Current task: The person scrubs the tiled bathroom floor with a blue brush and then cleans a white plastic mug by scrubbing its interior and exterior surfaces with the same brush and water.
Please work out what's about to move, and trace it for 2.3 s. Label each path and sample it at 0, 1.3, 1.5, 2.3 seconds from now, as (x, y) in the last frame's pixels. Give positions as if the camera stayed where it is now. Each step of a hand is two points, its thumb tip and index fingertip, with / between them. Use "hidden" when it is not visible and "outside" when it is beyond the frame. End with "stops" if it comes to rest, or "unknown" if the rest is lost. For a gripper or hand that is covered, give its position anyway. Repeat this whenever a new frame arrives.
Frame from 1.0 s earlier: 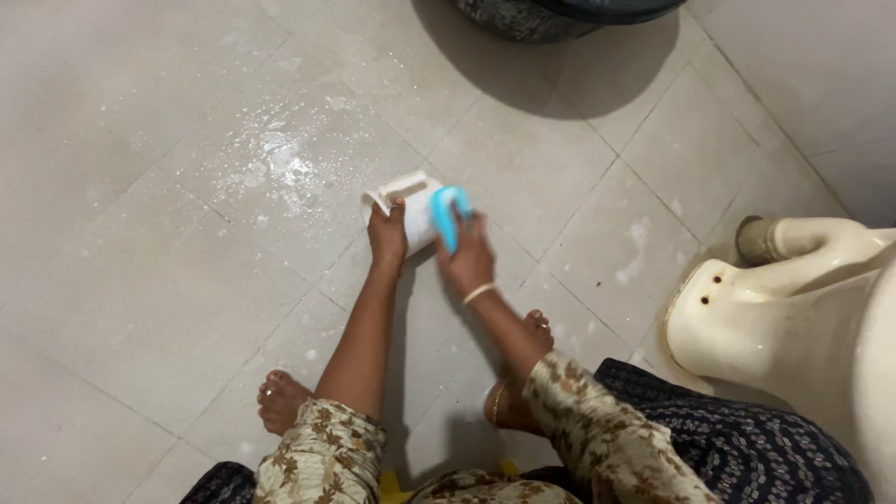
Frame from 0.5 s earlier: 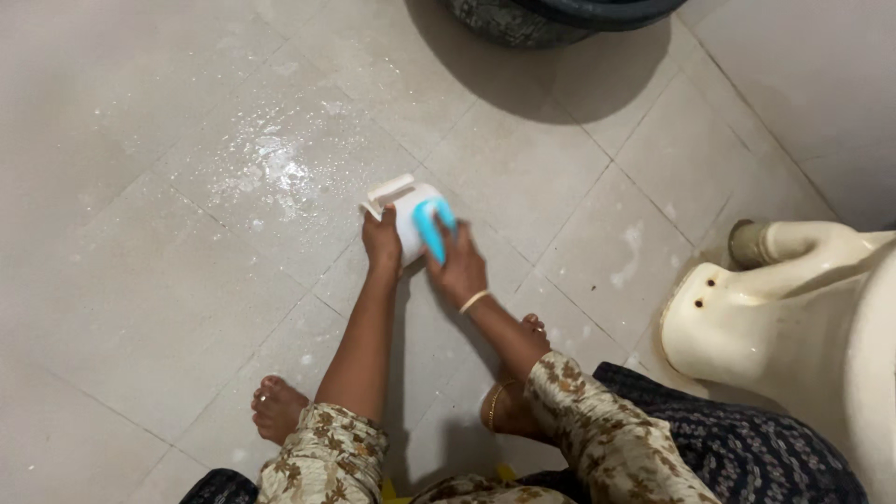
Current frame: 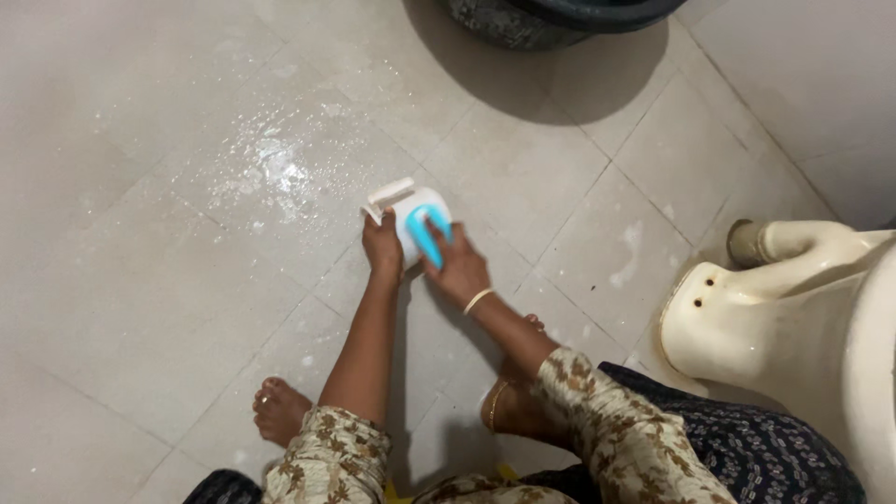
white plastic mug: (407, 220) (414, 222) (415, 220) (413, 238)
blue scrub brush: (427, 232) (429, 238) (426, 243) (488, 232)
left hand: (389, 208)/(382, 206) (395, 211)/(390, 211) (394, 207)/(384, 210) (397, 225)/(394, 219)
right hand: (431, 243)/(441, 203) (430, 255)/(440, 213) (432, 256)/(441, 217) (477, 228)/(494, 203)

